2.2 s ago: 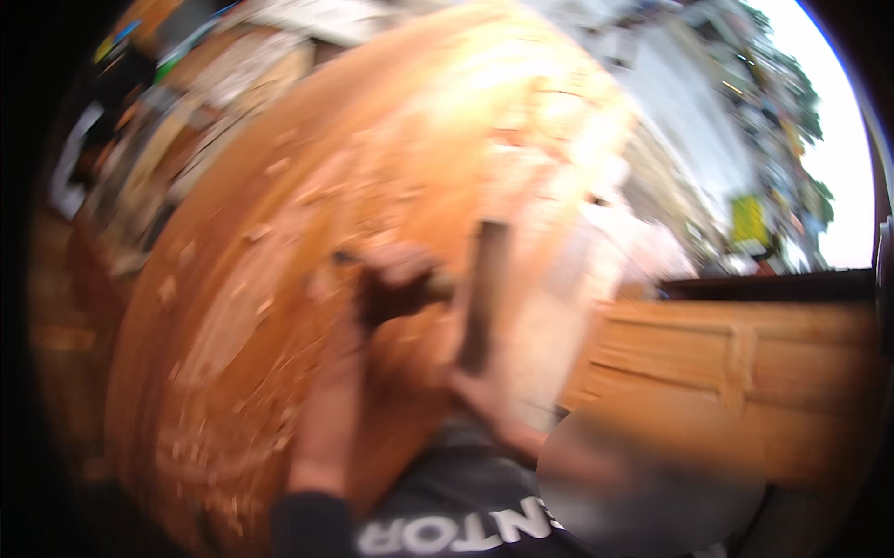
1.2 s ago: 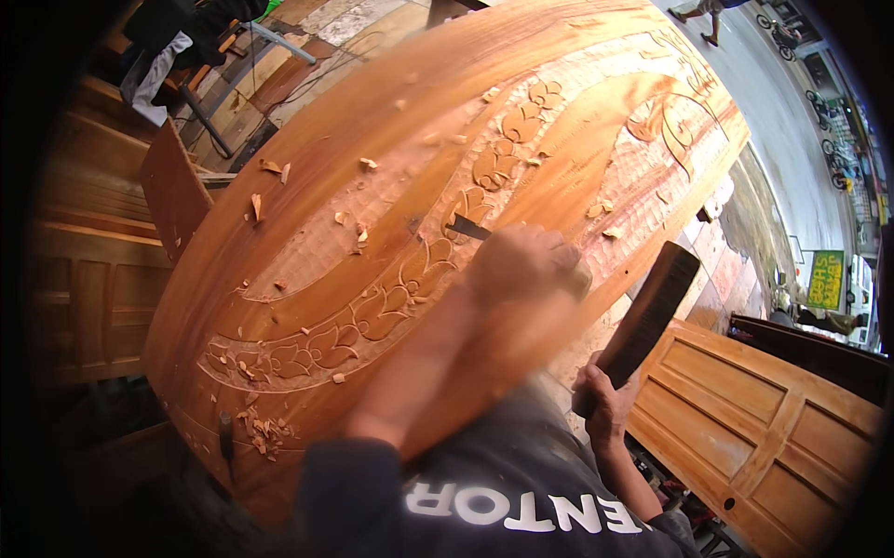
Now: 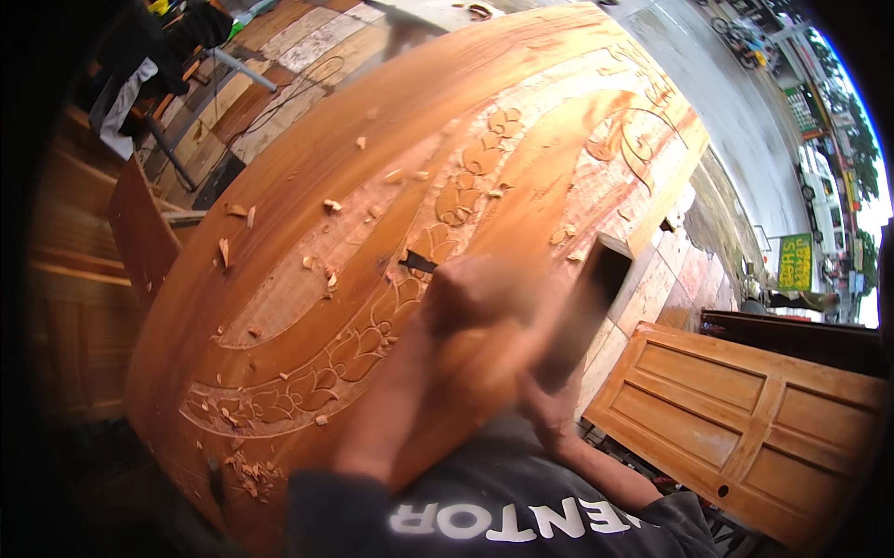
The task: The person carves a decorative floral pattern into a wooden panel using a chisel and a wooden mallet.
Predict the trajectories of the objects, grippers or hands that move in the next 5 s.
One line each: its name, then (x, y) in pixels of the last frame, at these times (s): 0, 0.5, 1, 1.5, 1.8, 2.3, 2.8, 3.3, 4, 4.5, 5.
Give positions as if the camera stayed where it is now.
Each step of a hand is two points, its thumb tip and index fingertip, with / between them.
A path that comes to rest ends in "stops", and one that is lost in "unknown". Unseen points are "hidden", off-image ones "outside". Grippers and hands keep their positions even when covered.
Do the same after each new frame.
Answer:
dark wooden block mallet: (584, 315) (498, 284) (595, 244) (593, 247) (587, 247) (575, 252) (618, 272) (619, 363) (615, 370) (549, 340) (619, 373)
wooden-handled flat chisel: (468, 283) (453, 293) (332, 339) (432, 398) (487, 343) (455, 357) (509, 369) (462, 311) (466, 307) (458, 309) (505, 383)
left hand: (512, 284)/(505, 287) (481, 285)/(461, 272) (367, 333)/(339, 278) (486, 384)/(470, 348) (538, 343)/(540, 322) (447, 326)/(438, 320) (537, 343)/(529, 347) (510, 321)/(504, 322) (519, 317)/(507, 317) (509, 317)/(499, 320) (557, 392)/(560, 389)
right hand: (518, 371)/(550, 341) (478, 355)/(509, 315) (555, 293)/(571, 268) (560, 302)/(569, 282) (554, 307)/(563, 283) (553, 320)/(557, 287) (570, 339)/(579, 307) (565, 413)/(572, 396) (525, 397)/(547, 378) (501, 389)/(532, 365) (569, 410)/(573, 397)

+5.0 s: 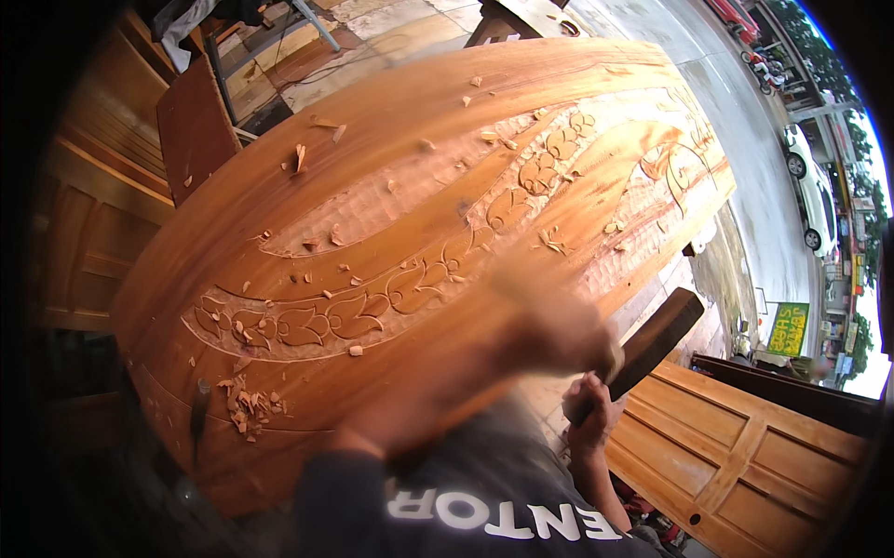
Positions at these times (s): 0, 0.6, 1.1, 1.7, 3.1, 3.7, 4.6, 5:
dark wooden block mallet: (643, 352) (629, 194) (399, 88) (400, 24) (433, 25) (383, 44) (369, 41) (446, 18)
wooden-handled flat chisel: (556, 332) (393, 182) (413, 171) (413, 172) (407, 173) (416, 167) stops
left hand: (600, 348)/(607, 341) (354, 127)/(363, 131) (399, 113)/(396, 117) (409, 120)/(399, 120) (382, 117)/(380, 125) (400, 115)/(391, 119) (400, 118)/(400, 128) (393, 116)/(391, 122)
right hand: (596, 379)/(595, 373) (593, 271)/(611, 234) (460, 90)/(405, 67) (437, 76)/(395, 38) (464, 65)/outside (436, 78)/(388, 66) (438, 68)/(386, 41) (440, 48)/outside

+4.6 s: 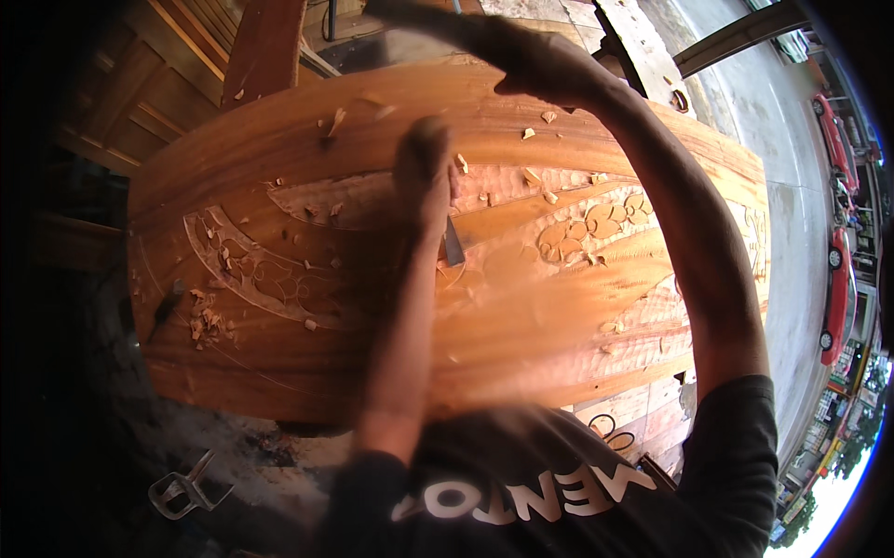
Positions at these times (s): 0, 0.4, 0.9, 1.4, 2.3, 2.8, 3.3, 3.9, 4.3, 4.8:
dark wooden block mallet: (454, 31) (540, 40) (525, 54) (443, 54) (434, 90) (520, 30) (397, 112) (490, 31) (425, 86) (419, 73)
wooden-handled flat chisel: (443, 193) (442, 190) (404, 189) (420, 192) (387, 208) (391, 192) (395, 201) (402, 199) (400, 199) (353, 206)
left hand: (449, 127)/(447, 136) (441, 123)/(440, 126) (405, 122)/(405, 126) (435, 133)/(422, 133) (373, 140)/(390, 142) (389, 130)/(391, 137) (408, 140)/(406, 145) (413, 139)/(413, 145) (409, 147)/(408, 153) (311, 148)/(338, 137)
right hand: (514, 89)/(472, 38) (517, 71)/outside (526, 105)/(532, 26) (502, 104)/(468, 54) (502, 132)/(463, 64) (478, 69)/outside (473, 139)/(420, 87) (482, 88)/(455, 36) (477, 134)/(441, 83) (466, 133)/(441, 56)

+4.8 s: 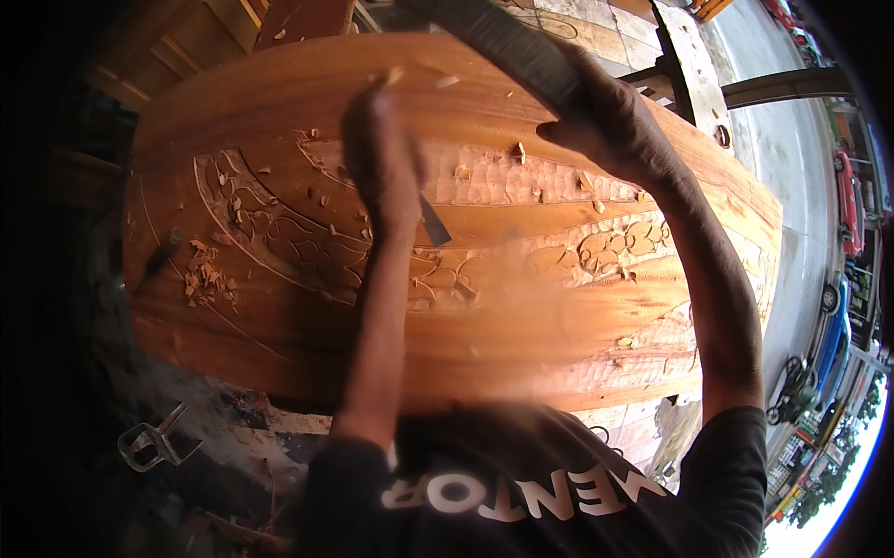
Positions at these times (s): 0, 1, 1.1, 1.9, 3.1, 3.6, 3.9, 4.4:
dark wooden block mallet: (510, 49) (566, 13) (445, 86) (402, 90) (553, 117) (657, 283) (668, 353) (675, 344)
wooden-handled flat chisel: (407, 174) (451, 170) (437, 184) (415, 245) (494, 197) (422, 226) (411, 295) (411, 338)
left hand: (375, 99)/(399, 95) (457, 104)/(458, 109) (440, 112)/(444, 115) (370, 195)/(413, 162) (533, 160)/(531, 160) (473, 209)/(481, 171) (451, 296)/(462, 246) (429, 354)/(436, 306)
right hand: (544, 124)/(538, 38) (537, 52)/(525, 6) (525, 91)/(471, 38) (497, 155)/(453, 62) (588, 190)/(592, 111) (608, 320)/(653, 292) (609, 348)/(618, 346) (625, 344)/(629, 344)

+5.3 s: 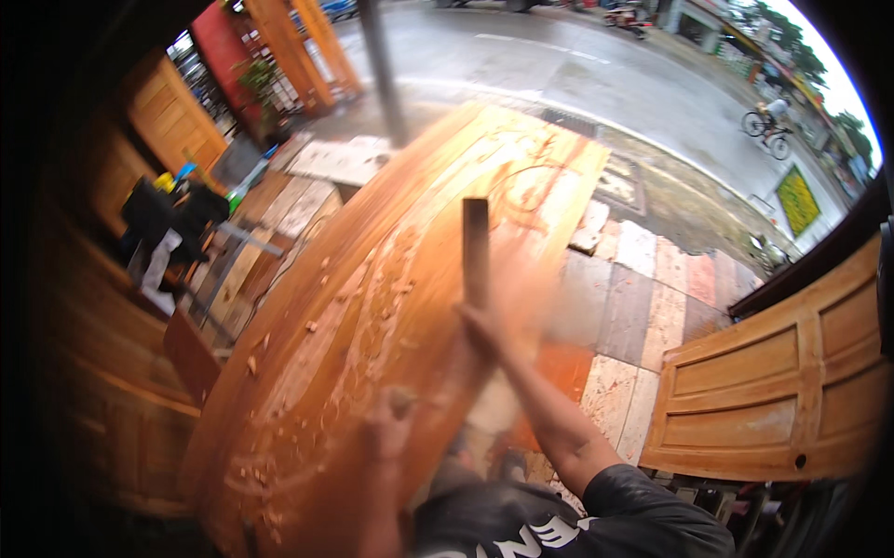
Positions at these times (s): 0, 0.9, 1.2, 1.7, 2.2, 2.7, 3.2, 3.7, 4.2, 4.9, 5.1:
dark wooden block mallet: (476, 265) (501, 289) (548, 397) (533, 455) (517, 445) (499, 468) (413, 463) (426, 508) (411, 477) (440, 499) (406, 460)
wooden-handled flat chisel: (395, 409) (453, 454) (444, 484) (414, 473) (394, 453) (373, 430) (371, 422) (371, 425) (368, 420) (372, 421) (371, 414)
left hand: (416, 407)/(395, 386) (472, 456)/(478, 430) (474, 486)/(459, 466) (450, 475)/(444, 469) (422, 471)/(420, 463) (402, 437)/(399, 432) (398, 436)/(398, 430) (397, 436)/(400, 430) (396, 430)/(393, 421) stops
right hand: (459, 304)/(470, 284) (476, 340)/(488, 331) (520, 446)/(538, 417) (504, 500)/(531, 467) (488, 494)/(508, 471) (476, 491)/(493, 463) (446, 449)/(429, 437) (441, 453)/(420, 444) (438, 441)/(419, 427) (448, 468)/(436, 450) (440, 445)/(426, 429)

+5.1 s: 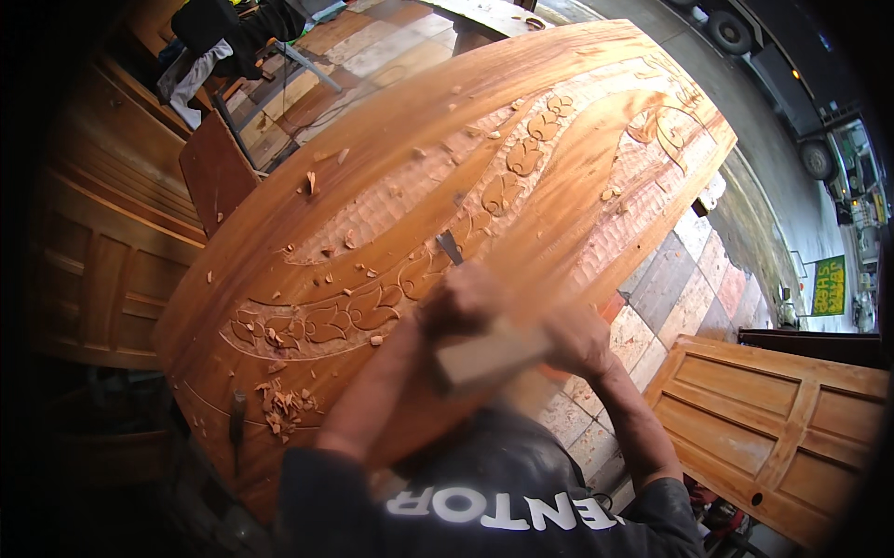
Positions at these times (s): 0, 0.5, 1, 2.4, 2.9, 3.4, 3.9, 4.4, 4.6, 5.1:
dark wooden block mallet: (500, 354) (508, 350) (539, 413) (552, 417) (522, 334) (548, 354) (546, 356) (545, 351) (568, 356) (547, 311)
wooden-handled flat chisel: (469, 285) (473, 282) (478, 291) (490, 274) (487, 270) (499, 265) (498, 263) (504, 261) (509, 252) (511, 249)
left hand: (495, 310)/(502, 304) (502, 300)/(506, 290) (505, 309)/(508, 302) (524, 291)/(524, 281) (522, 288)/(522, 277) (533, 279)/(537, 275) (536, 281)/(537, 273) (544, 273)/(546, 266) (546, 268)/(546, 260) (548, 266)/(547, 255)
right hand: (544, 345)/(548, 323) (551, 334)/(557, 314) (549, 357)/(564, 337) (546, 356)/(573, 328) (558, 322)/(565, 297) (562, 335)/(582, 312) (564, 323)/(578, 300) (565, 324)/(579, 299) (573, 326)/(594, 299) (575, 300)/(587, 275)

